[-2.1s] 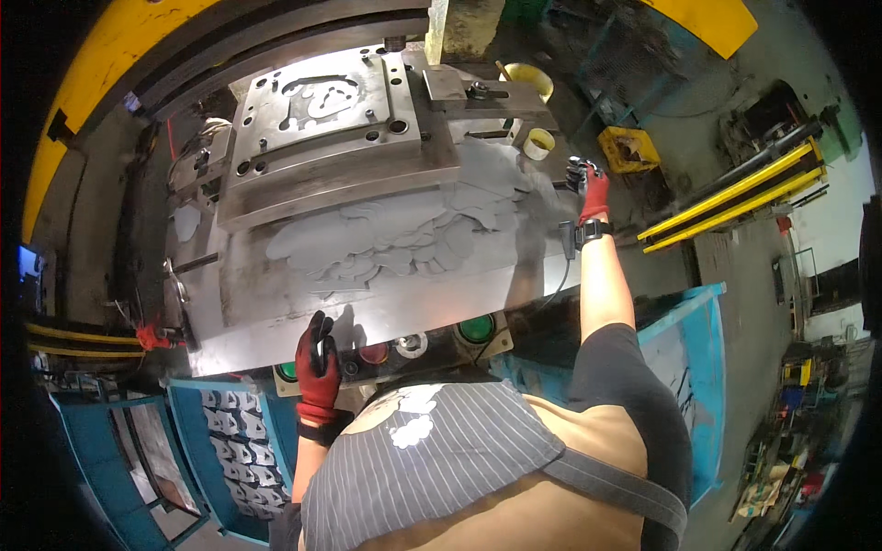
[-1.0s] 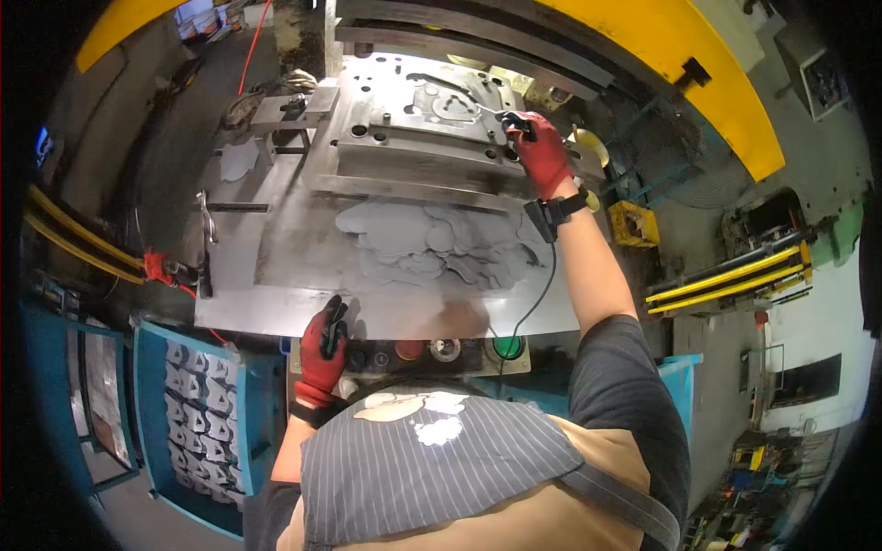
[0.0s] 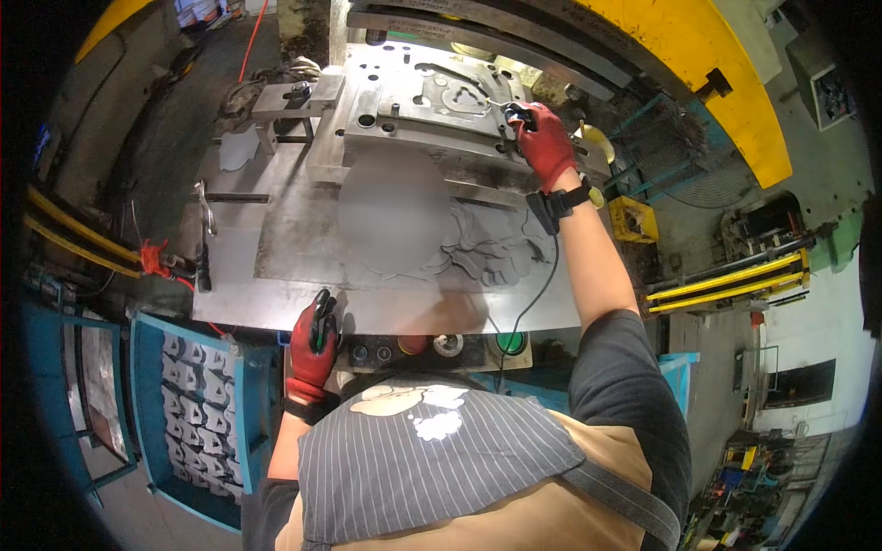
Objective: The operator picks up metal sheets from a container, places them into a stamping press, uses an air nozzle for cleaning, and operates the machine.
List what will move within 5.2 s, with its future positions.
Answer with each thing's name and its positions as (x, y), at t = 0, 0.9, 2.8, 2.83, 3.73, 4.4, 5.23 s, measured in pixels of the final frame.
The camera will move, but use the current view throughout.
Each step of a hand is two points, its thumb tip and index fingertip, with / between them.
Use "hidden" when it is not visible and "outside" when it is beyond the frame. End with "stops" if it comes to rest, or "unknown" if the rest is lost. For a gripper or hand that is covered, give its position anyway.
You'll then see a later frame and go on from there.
flat shaped metal blank: hidden hidden (527, 203) (527, 206) (524, 227) (545, 263) (469, 115)
left hand: (332, 325)/(324, 300) (331, 328)/(324, 301) (441, 338)/(443, 309) (434, 341)/(436, 313) (451, 333)/(456, 306) (439, 317)/(443, 288) (328, 303)/(335, 275)
right hand: (515, 120)/(516, 107) (511, 117)/(514, 105) (511, 203)/(516, 188) (510, 208)/(516, 192) (554, 247)/(569, 252) (578, 294)/(576, 272) (520, 135)/(515, 132)

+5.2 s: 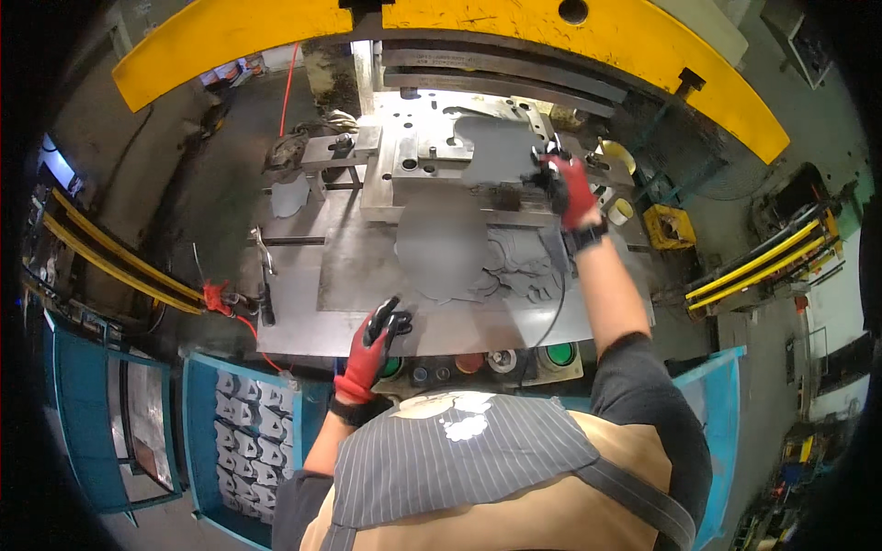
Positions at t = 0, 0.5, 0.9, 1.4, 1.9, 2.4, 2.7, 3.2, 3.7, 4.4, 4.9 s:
long metal tongs: (265, 270) (265, 270) (265, 270) (265, 270) (265, 270) (265, 270) (263, 268) (219, 241) (460, 146) (471, 144) (476, 145)
flat shaped metal blank: (498, 149) (476, 128) stops
left hand: (392, 325)/(396, 302) (353, 356)/(349, 337) (349, 352)/(343, 331) (351, 346)/(346, 322) (367, 356)/(359, 329) (337, 315)/(322, 292) (277, 298)/(259, 283) (233, 270)/(228, 262) (447, 190)/(443, 170) (446, 169)/(442, 164) (456, 171)/(448, 160)
right hand: (544, 160)/(540, 158) (502, 126)/(515, 124) (491, 123)/(507, 113) (541, 134)/(547, 120) (489, 151)/(494, 138) (497, 143)/(506, 131) (499, 240)/(503, 222) (561, 307)/(568, 292) (599, 294)/(609, 281) stops

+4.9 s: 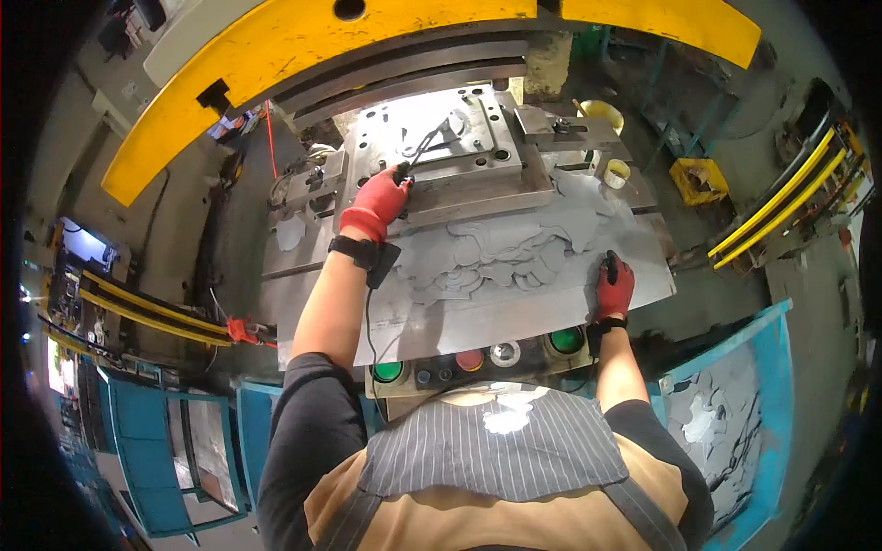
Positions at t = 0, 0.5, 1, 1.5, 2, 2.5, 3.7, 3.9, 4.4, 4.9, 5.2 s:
long metal tongs: (422, 147) (416, 142) (412, 144) (416, 150) (414, 154) (353, 214) hidden hidden hidden (331, 406) (302, 395)
left hand: (404, 179)/(398, 170) (396, 172)/(394, 164) (388, 169)/(387, 169) (403, 180)/(399, 172) (399, 178)/(413, 180) (355, 280)/(358, 261) (385, 376)/(384, 370) (382, 373)/(383, 368) (380, 379)/(378, 360) (331, 413)/(342, 408) (334, 413)/(321, 407)
right hand: (604, 270)/(612, 253) (603, 271)/(611, 254) (603, 271)/(612, 253) (604, 270)/(611, 253) (603, 270)/(611, 253) (605, 270)/(611, 256) (585, 339)/(579, 331) (579, 340)/(575, 333) (573, 336)/(575, 326) (581, 273)/(594, 260) (510, 226)/(541, 206)

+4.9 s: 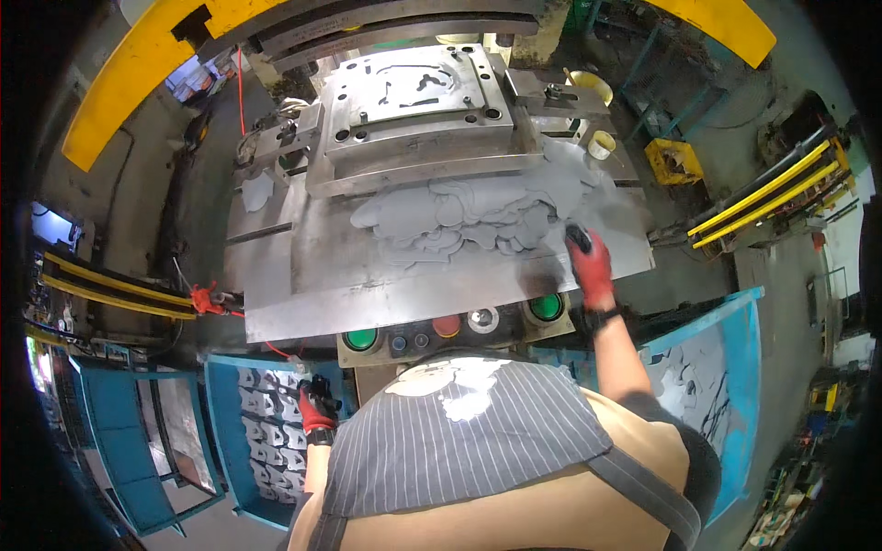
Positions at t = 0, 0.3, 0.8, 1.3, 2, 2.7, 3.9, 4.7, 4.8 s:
long metal tongs: (303, 376) (273, 366) (379, 110) (390, 92) (265, 272) (264, 278) (286, 298) hidden hidden
flat shaped metal blank: (415, 84) (415, 84) (415, 84) (421, 79) (260, 249) (281, 234) stops
flat shaped metal blank: hidden (517, 196) (528, 197) (567, 224) (562, 229) (572, 191) (427, 85) (413, 86) (413, 86)
left hand: (303, 383)/(314, 378) (307, 383)/(292, 378) (381, 139)/(389, 137) (396, 115)/(394, 124) (275, 293)/(277, 289) (284, 292)/(294, 284) (314, 331)/(312, 326) (350, 347)/(351, 331) (348, 342)/(347, 324)
right hand: (567, 241)/(579, 228) (495, 188)/(527, 170) (547, 216)/(561, 204) (576, 249)/(567, 241) (578, 251)/(573, 245) (604, 214)/(603, 200) (461, 74)/(473, 63) (555, 308)/(552, 300) (551, 304)/(547, 296)

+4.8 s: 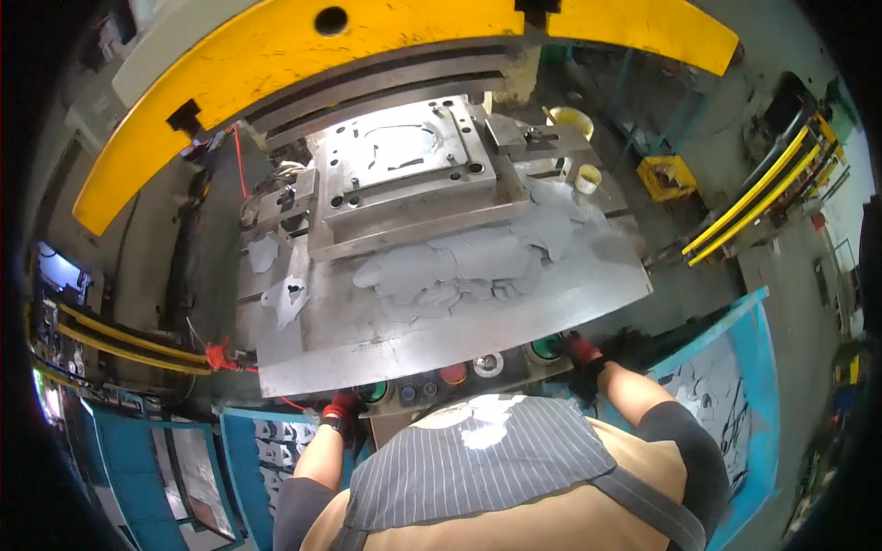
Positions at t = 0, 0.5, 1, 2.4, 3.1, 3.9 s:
long metal tongs: hidden hidden hidden (389, 159) (286, 324) (262, 333)
flat shaped metal blank: (401, 146) (401, 146) (401, 146) (407, 144) (288, 299) (288, 288)
flat shaped metal blank: hidden hidden hidden (565, 273) (566, 271) (573, 240)
left hand: (362, 394)/(359, 377) (363, 391)/(360, 382) (332, 419)/(342, 418) (389, 178)/(383, 181) (300, 352)/(305, 348) (272, 331)/(286, 323)
right hand: (553, 342)/(550, 335) (554, 342)/(551, 337) (581, 325)/(586, 327) (583, 278)/(584, 273) (591, 281)/(591, 273) (606, 260)/(614, 238)

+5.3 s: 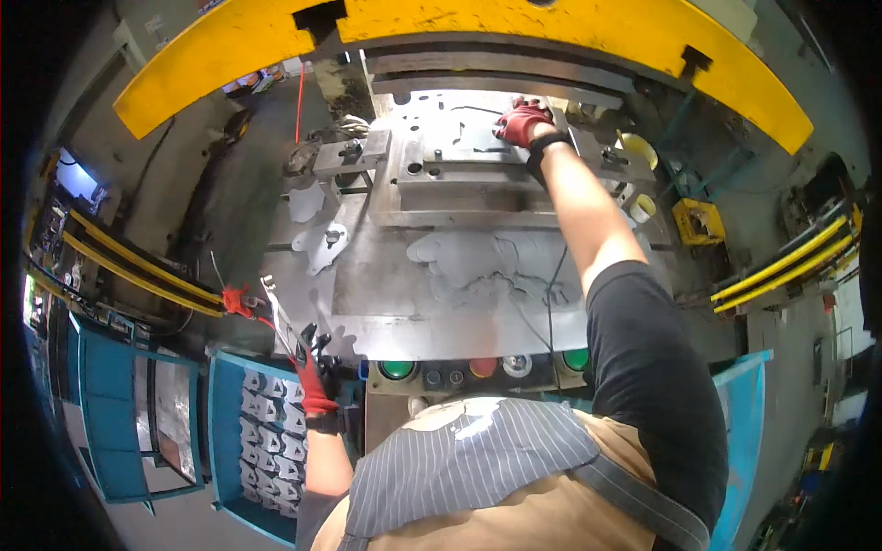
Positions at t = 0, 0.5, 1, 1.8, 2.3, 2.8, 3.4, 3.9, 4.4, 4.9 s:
long metal tongs: (283, 320) hidden hidden hidden (298, 378) (298, 318) (466, 134) (418, 140) (310, 256) (306, 264)
flat shaped metal blank: (481, 128) (494, 129) (494, 129) (494, 129) (494, 129) (494, 129) (499, 132) (457, 116) (317, 230) (323, 246)
flat shaped metal blank: hidden hidden hidden hidden (611, 238) (612, 264) (611, 288) (610, 285) (606, 287) (640, 275)
left hand: (318, 347)/(310, 328) (328, 401)/(330, 397) (383, 375)/(381, 354) (370, 373)/(370, 360) (302, 397)/(309, 392) (330, 355)/(328, 344) (460, 154)/(458, 158) (418, 176)/(408, 168) (319, 281)/(316, 279) (315, 274)/(322, 275)
right hand: (498, 128)/(508, 114) (629, 352)/(627, 346) (583, 359)/(585, 351) (578, 361)/(581, 350) (594, 256)/(601, 218) (636, 256)/(633, 246) (619, 312)/(620, 302) (622, 311)/(621, 301) (622, 306)/(622, 298) (648, 301)/(652, 288)

